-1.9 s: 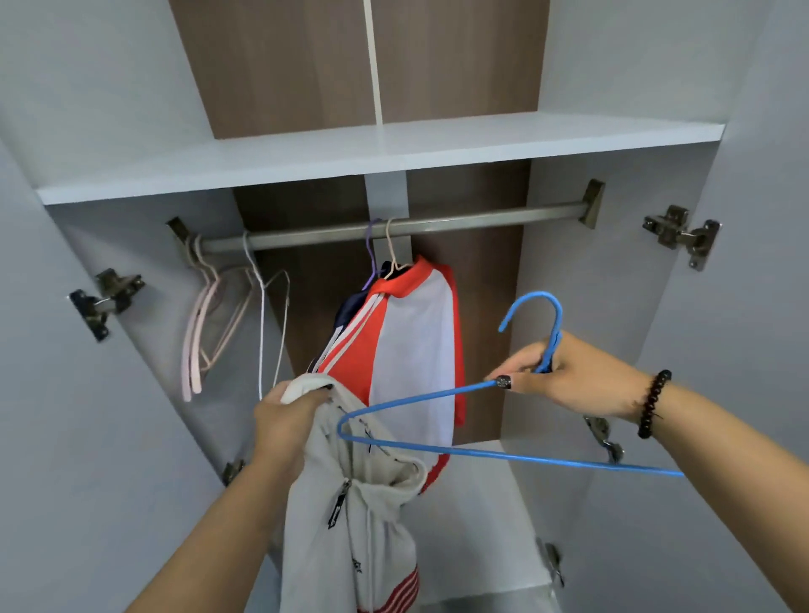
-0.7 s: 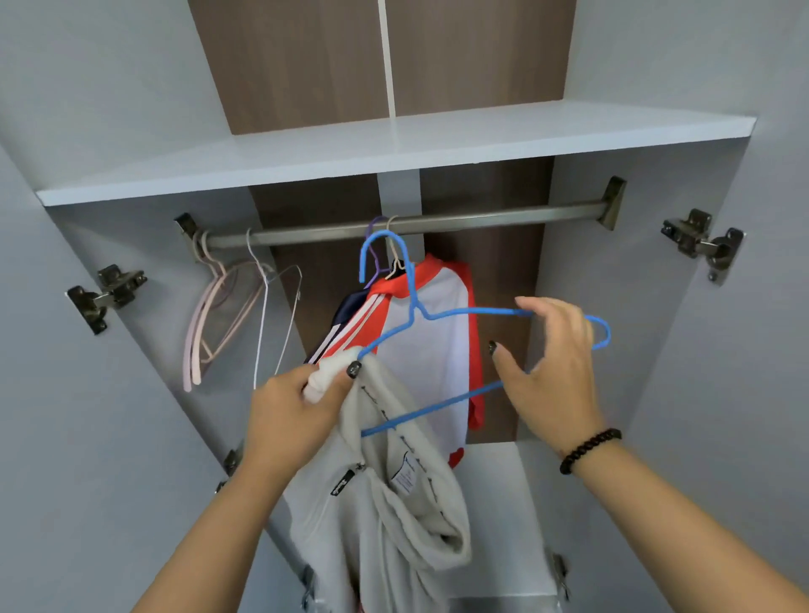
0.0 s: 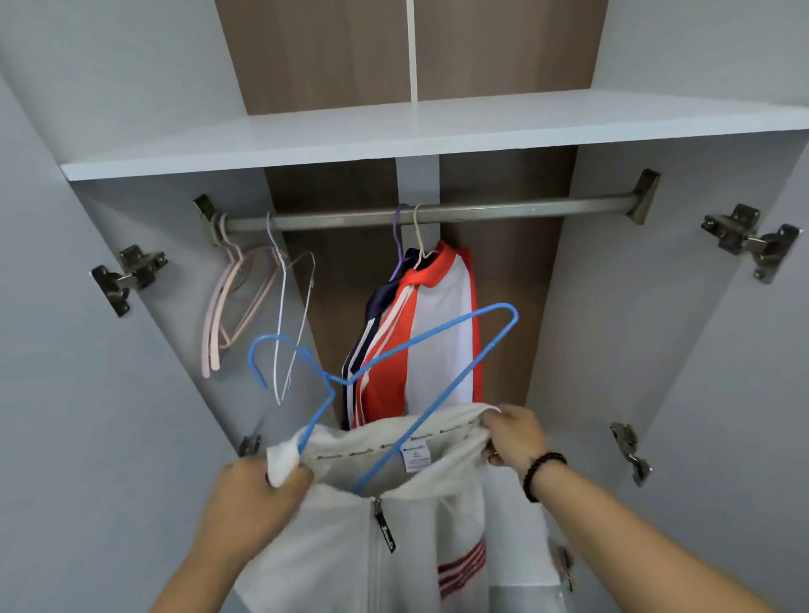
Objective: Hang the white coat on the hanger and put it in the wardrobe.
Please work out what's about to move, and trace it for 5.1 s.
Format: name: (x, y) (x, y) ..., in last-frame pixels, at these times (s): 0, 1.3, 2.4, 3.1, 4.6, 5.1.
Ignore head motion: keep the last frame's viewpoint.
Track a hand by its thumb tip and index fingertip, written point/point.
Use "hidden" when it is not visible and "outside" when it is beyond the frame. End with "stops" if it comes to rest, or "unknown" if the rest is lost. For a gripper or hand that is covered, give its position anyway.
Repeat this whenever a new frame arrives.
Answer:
white hooded coat with red stripes: (386, 525) (477, 510) (452, 529) (455, 552) (534, 352) (539, 363)
blue hanger: (373, 392) (406, 458) (424, 441) (474, 445) (542, 234) (549, 253)
left hand: (304, 461)/(283, 494) (371, 467)/(361, 539) (449, 438)/(410, 459) (473, 458)/(454, 471) (412, 322)/(430, 305) (306, 334)/(266, 324)
right hand: (488, 423)/(483, 429) (562, 349)/(547, 357) (498, 402)/(500, 409) (510, 452)/(499, 453) (546, 251)/(533, 240) (550, 273)/(543, 265)

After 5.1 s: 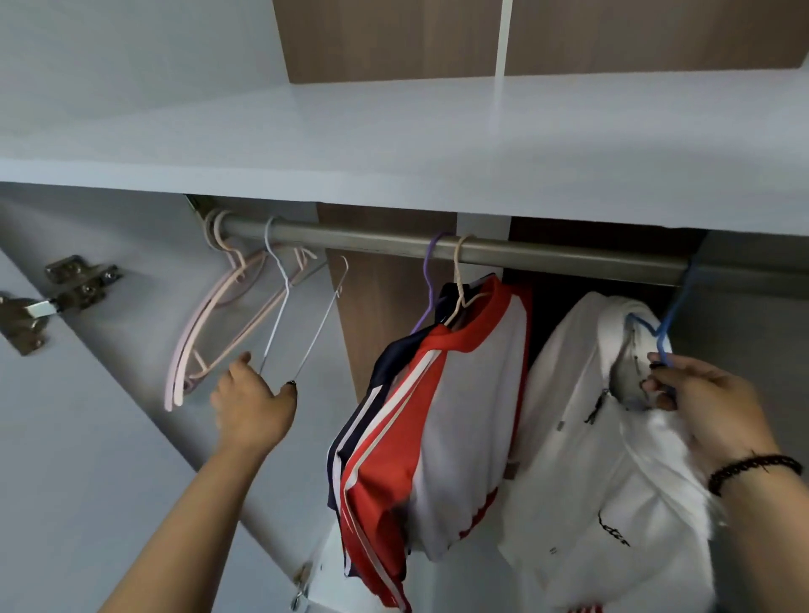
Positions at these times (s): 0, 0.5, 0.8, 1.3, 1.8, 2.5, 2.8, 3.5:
white hooded coat with red stripes: (607, 468) (583, 494) stops
white wire hanger: (297, 322) (288, 337) (287, 328) (248, 601) hidden hidden hidden hidden
left hand: (288, 384)/(245, 360) (281, 398)/(284, 405) (269, 360)/(276, 372) outside unknown
right hand: (657, 376)/(647, 361) (754, 435)/(729, 418) outside outside unknown

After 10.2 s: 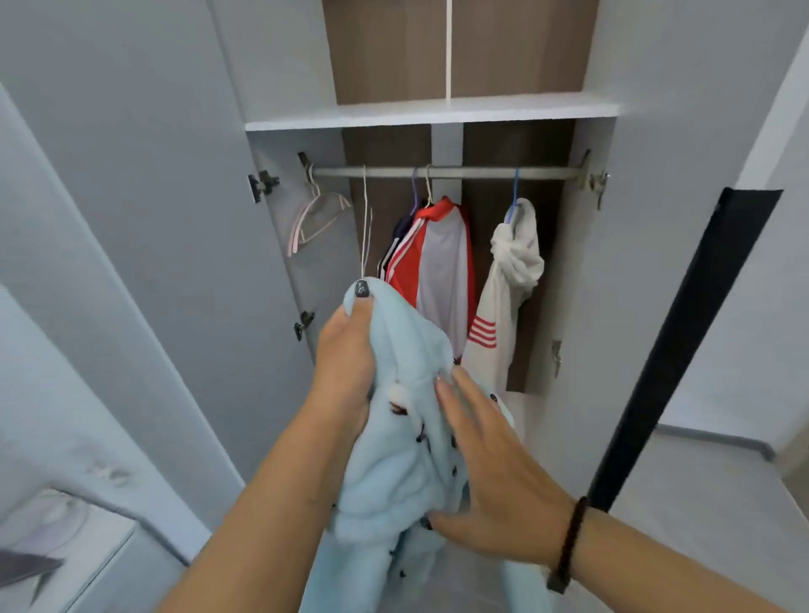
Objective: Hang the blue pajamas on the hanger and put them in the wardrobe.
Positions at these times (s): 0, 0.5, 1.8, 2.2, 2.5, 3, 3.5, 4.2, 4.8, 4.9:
white wire hanger: (367, 234) (367, 234) (367, 234) (367, 234) (367, 234) (373, 228) (379, 233) (385, 264) (378, 286) (364, 293)
light blue pajamas with bird print: (398, 442) (387, 356) (378, 295) (343, 299) (338, 279) (309, 295) (303, 307) (311, 325) (319, 313) (319, 300)
left hand: (373, 290)/(402, 302) (337, 299)/(331, 284) (307, 242)/(313, 245) (321, 188)/(327, 199) (318, 228)/(313, 214) (280, 200)/(290, 212) (282, 212)/(291, 232) (293, 227)/(294, 241) (318, 216)/(296, 224) (318, 203)/(294, 215)
right hand: (417, 504)/(439, 376) (376, 240)/(374, 265) (392, 194)/(379, 203) (329, 247)/(322, 231) (319, 203)/(319, 201) (342, 210)/(362, 210) (355, 205)/(347, 203) (370, 226)/(364, 225) (364, 246)/(365, 256) (349, 249)/(343, 262)

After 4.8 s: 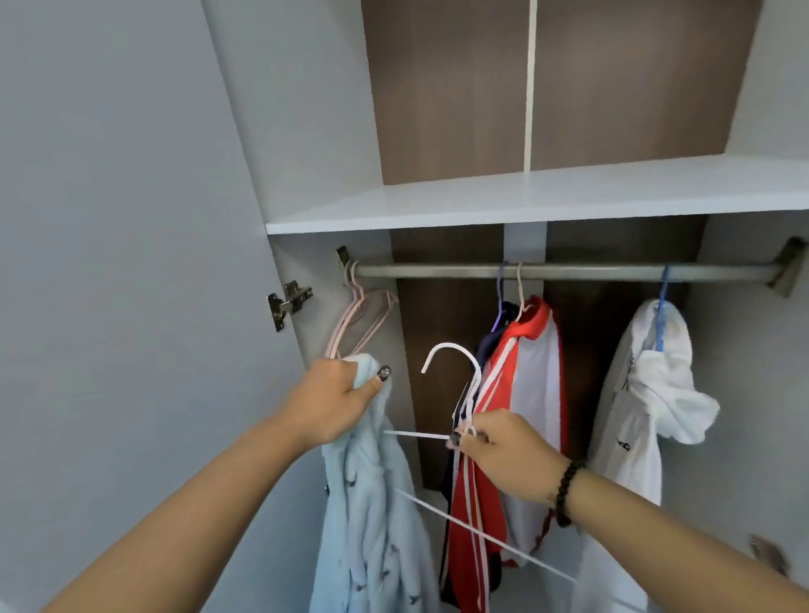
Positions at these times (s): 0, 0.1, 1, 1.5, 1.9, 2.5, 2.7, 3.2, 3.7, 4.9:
white wire hanger: (468, 468) (440, 490) (396, 495) hidden outside outside outside outside outside (146, 546)
light blue pajamas with bird print: (369, 506) (365, 506) outside outside outside outside outside outside outside outside
left hand: (376, 372)/(341, 398) (383, 367)/(341, 401) (269, 432)/(234, 394) (298, 604)/(259, 532) outside (185, 612)/outside outside outside outside (144, 608)/outside
right hand: (459, 430)/(468, 461) (434, 442)/(424, 468) outside/(735, 609) outside (540, 590)/(523, 565) (486, 524)/(502, 517) (444, 512)/(451, 507) (477, 494)/(506, 508) (380, 552)/(392, 575) (458, 445)/(467, 433)

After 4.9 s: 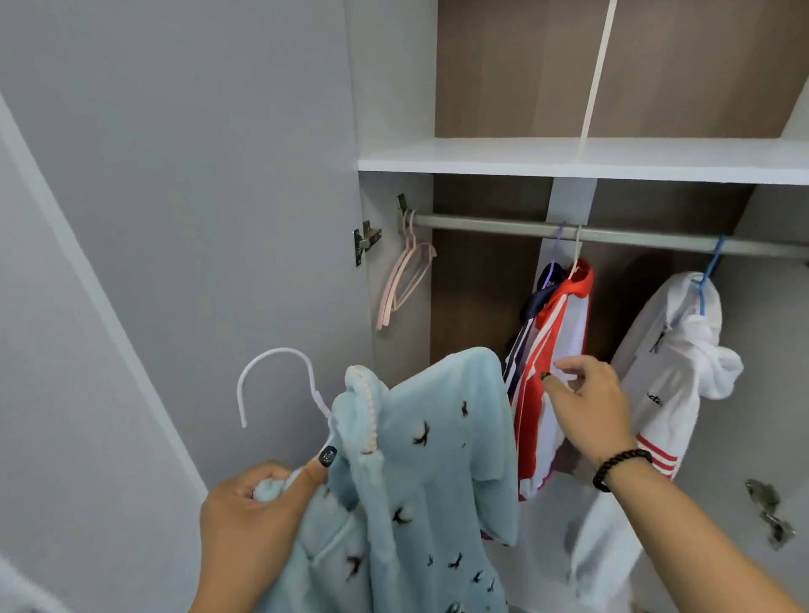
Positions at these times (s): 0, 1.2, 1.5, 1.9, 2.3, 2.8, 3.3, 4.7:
white wire hanger: (329, 417) (561, 245) (571, 239) (558, 216) (548, 210) (549, 214) (558, 214) (558, 214)
light blue pajamas with bird print: (411, 487) (540, 340) (555, 345) (528, 335) (521, 320) (529, 318) (536, 334) (530, 330)
red and white jacket on a hanger: (550, 367) (682, 319) (743, 336) (670, 278) stops
navy and white jacket on a hanger: (525, 329) (636, 351) (664, 334) (619, 278) stops
left hand: (324, 466)/(300, 495) (502, 315)/(491, 336) (516, 307)/(497, 324) (535, 274)/(515, 288) (535, 260)/(525, 260) (501, 268)/(490, 249) (516, 263)/(515, 243) (507, 309)/(504, 314)
right hand: (545, 372)/(550, 364) (671, 343)/(674, 346) (666, 305)/(688, 290) (552, 284)/(579, 254) (567, 274)/(571, 280) (569, 279)/(564, 284) (574, 271)/(571, 277) (535, 304)/(532, 293)

